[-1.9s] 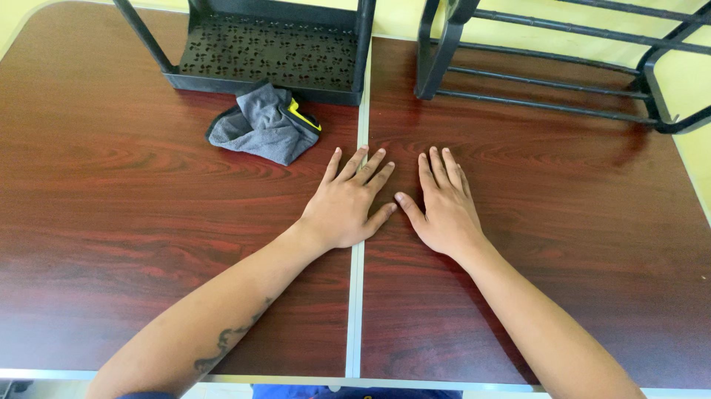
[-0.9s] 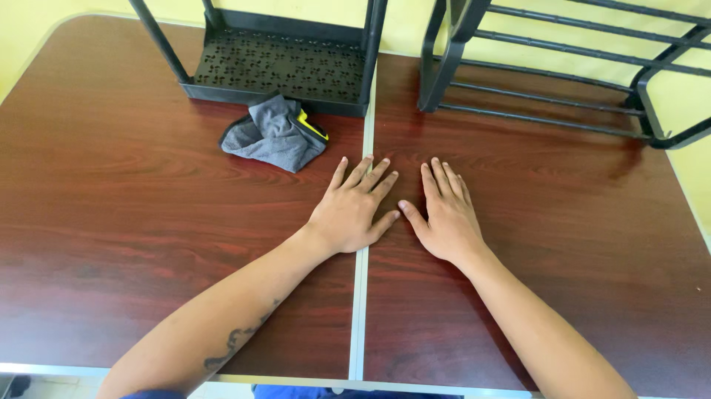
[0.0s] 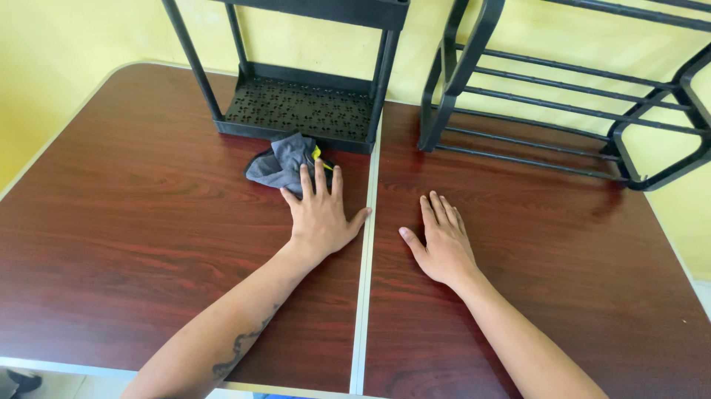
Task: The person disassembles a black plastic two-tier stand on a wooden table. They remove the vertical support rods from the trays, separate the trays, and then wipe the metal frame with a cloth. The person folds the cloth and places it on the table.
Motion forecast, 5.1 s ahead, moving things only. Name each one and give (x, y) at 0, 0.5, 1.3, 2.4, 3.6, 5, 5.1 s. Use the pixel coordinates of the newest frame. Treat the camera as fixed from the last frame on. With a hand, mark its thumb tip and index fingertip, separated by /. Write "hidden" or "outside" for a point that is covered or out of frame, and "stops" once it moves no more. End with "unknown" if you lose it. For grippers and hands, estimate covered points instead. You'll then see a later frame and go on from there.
gray cloth with yellow trim: (286, 164) (413, 201) (477, 200) (484, 199) stops
black perforated plastic tray: (322, 9) (322, 9) (322, 9) outside outside outside outside
black perforated stand base with rods: (300, 110) (300, 110) (300, 110) (301, 124) (291, 160) (301, 192) (306, 192)
left hand: (369, 211)/(334, 165) (408, 276)/(426, 224) (385, 231)/(383, 213) (357, 186)/(362, 161) (449, 138)/(395, 132) (429, 128)/(367, 130) (436, 112)/(382, 116)
right hand: (403, 229)/(426, 196) (423, 227)/(432, 185) (442, 212)/(457, 184) (368, 180)/(370, 165) (419, 168)/(396, 193) (400, 168)/(385, 196) (400, 166)/(382, 192)

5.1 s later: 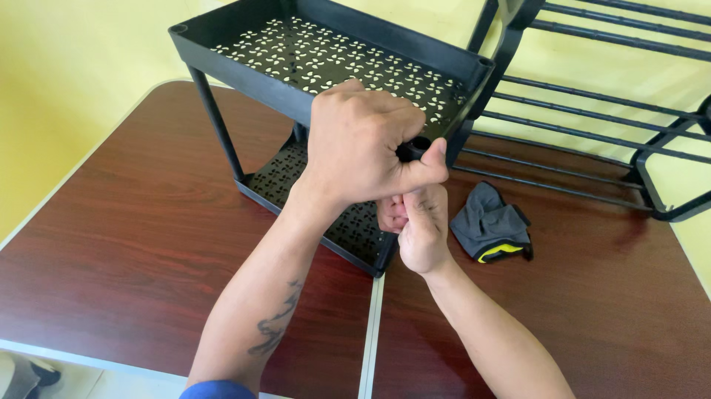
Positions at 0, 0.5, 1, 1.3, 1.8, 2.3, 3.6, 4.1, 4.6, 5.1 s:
black perforated plastic tray: (333, 64) (332, 72) (344, 71) (370, 78) (347, 86) (361, 85) (362, 81) (358, 76) (358, 69) (355, 74)
black perforated stand base with rods: (328, 208) (331, 228) (352, 221) (368, 213) (330, 213) (331, 208) (348, 216) (318, 205) (360, 235) (355, 234)
left hand: (451, 138)/(400, 140) (404, 162)/(349, 159) (384, 171)/(345, 166) (342, 155)/(308, 136) (444, 169)/(448, 137) (458, 158)/(444, 143) (463, 153)/(432, 155) (460, 146)/(433, 146) (453, 142)/(423, 141) (453, 143)/(385, 150)
right hand: (417, 185)/(399, 209) (399, 209)/(366, 215) (474, 150)/(459, 161) (471, 149)/(473, 121) (459, 161)/(439, 142) (464, 161)/(435, 143) (450, 171)/(416, 182) (448, 162)/(415, 172) (447, 164)/(411, 176) (432, 173)/(406, 192)

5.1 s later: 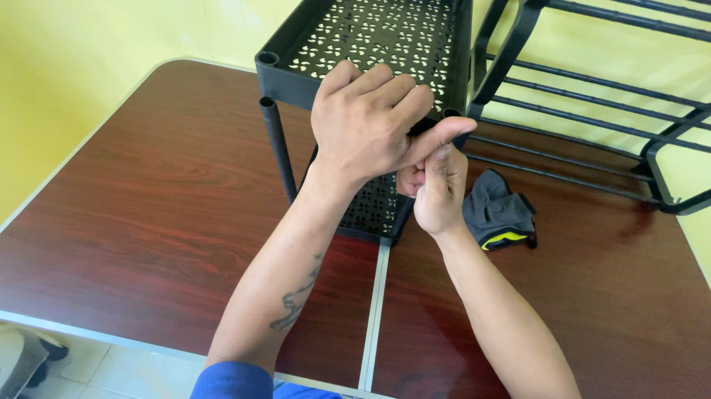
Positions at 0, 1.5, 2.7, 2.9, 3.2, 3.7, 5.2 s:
black perforated plastic tray: (378, 42) (399, 39) (380, 32) (375, 33) (365, 37) (314, 31) (326, 53)
black perforated stand base with rods: (369, 208) (374, 208) (355, 201) (351, 201) (330, 192) (324, 163) (314, 181)
black plastic support rod: hidden hidden hidden hidden hidden (364, 95) (439, 192)
left hand: (475, 117)/(404, 123) (442, 74)/(411, 111) (409, 72)/(373, 98) (413, 110)/(365, 101) (383, 126)/(330, 98) (211, 90)/(217, 64) (502, 119)/(453, 111)
right hand: (449, 151)/(419, 172) (459, 150)/(430, 182) (434, 176)/(392, 177) (443, 178)/(387, 168) (461, 148)/(398, 150) (471, 112)/(456, 124) (489, 138)/(452, 159)

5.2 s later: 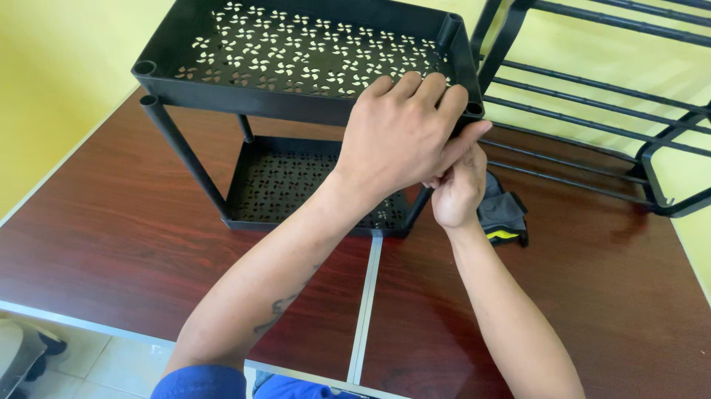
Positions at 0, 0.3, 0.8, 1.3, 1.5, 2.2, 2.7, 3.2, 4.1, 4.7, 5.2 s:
black perforated plastic tray: (311, 58) (308, 60) (303, 46) (309, 44) (320, 49) (319, 40) (323, 38) (327, 33) (315, 47) (285, 24) (347, 32)
black perforated stand base with rods: (302, 185) (300, 187) (296, 184) (299, 176) (306, 171) (303, 171) (302, 172) (297, 171) (307, 172) (325, 176) (338, 187)
black plastic support rod: (428, 194) (437, 176) (434, 165) (426, 175) (431, 175) (429, 165) (425, 167) (421, 167) (423, 181) (429, 176) (395, 194)
left hand: (486, 122)/(437, 114) (492, 130)/(436, 120) (486, 125)/(429, 111) (473, 116)/(408, 112) (480, 114)/(427, 108) (478, 102)/(420, 103) (477, 88)/(417, 95) (472, 89)/(410, 94) (484, 111)/(428, 122) (449, 32)/(420, 68) (423, 100)/(387, 115)
right hand: (475, 140)/(440, 161) (474, 145)/(440, 161) (466, 134)/(433, 162) (446, 145)/(419, 168) (458, 142)/(429, 162) (451, 147)/(430, 167) (454, 141)/(425, 162) (453, 135)/(422, 158) (454, 150)/(422, 172) (455, 158)/(423, 177) (461, 173)/(404, 151)

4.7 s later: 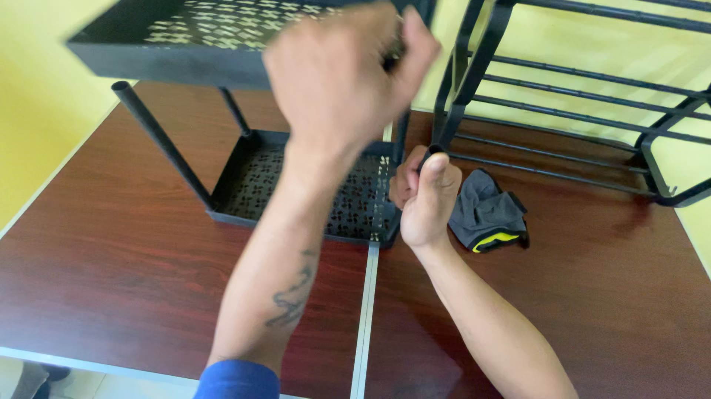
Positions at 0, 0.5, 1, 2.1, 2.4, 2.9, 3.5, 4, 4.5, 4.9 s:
black perforated plastic tray: (239, 33) (311, 38) (294, 44) (287, 65) (300, 61) (325, 58) (358, 42) (361, 22) (116, 143) (149, 190)
black perforated stand base with rods: (306, 191) (317, 206) (314, 213) (337, 244) (332, 249) (339, 244) (313, 209) (316, 230) (317, 202) (303, 178)
black plastic support rod: (417, 183) (379, 209) (346, 220) (247, 207) (232, 220) (252, 215) (223, 216) (265, 221) (301, 226) (293, 194)
left hand: (425, 31)/(396, 72) (401, 108)/(364, 126) (357, 148)/(313, 145) (422, 141)/(373, 142) (447, 142)/(379, 150) (458, 125)/(393, 134) (455, 124)/(384, 129) (396, 65)/(298, 104) (216, 218)/(154, 269) (242, 202)/(209, 242)
right hand: (442, 164)/(410, 183) (448, 185)/(387, 160) (492, 132)/(448, 135) (416, 146)/(392, 167) (416, 163)/(388, 186) (424, 158)/(403, 184) (422, 165)/(408, 188) (438, 154)/(410, 176) (420, 126)/(436, 135) (420, 127)/(452, 113)

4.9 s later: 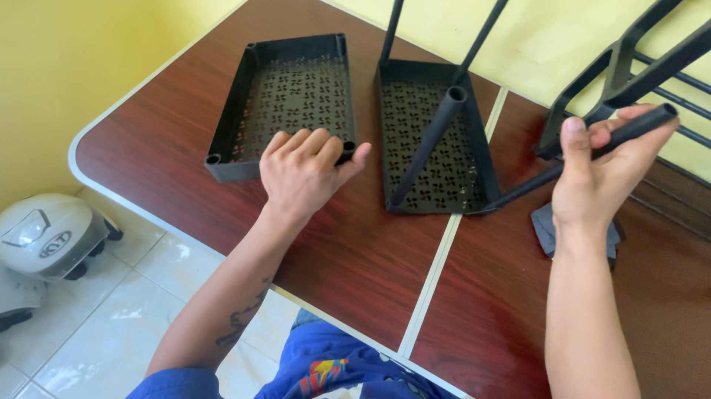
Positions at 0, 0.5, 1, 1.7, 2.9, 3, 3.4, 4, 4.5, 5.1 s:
black perforated plastic tray: (291, 102) (327, 117) (347, 119) stops
black plastic support rod: (425, 150) (450, 144) (450, 144) (497, 168) (491, 173) (496, 177) (506, 168) (493, 180) (509, 172) (500, 169)
left hand: (371, 141)/(330, 168) (395, 190)/(371, 188) (417, 219)/(406, 174) (428, 220)/(418, 195) (424, 229)/(419, 205) (425, 231)/(419, 206) (427, 231)/(416, 211) (424, 233)/(418, 209) (425, 235)/(416, 214) (428, 234)/(421, 210)
right hand: (569, 128)/(615, 123) (600, 143)/(656, 128) (454, 171)/(439, 153) (441, 174)/(441, 204) (448, 186)/(437, 206) (452, 182)/(441, 208) (463, 178)/(462, 214) (445, 190)/(440, 201) (469, 176)/(456, 213) (455, 183)/(449, 199)

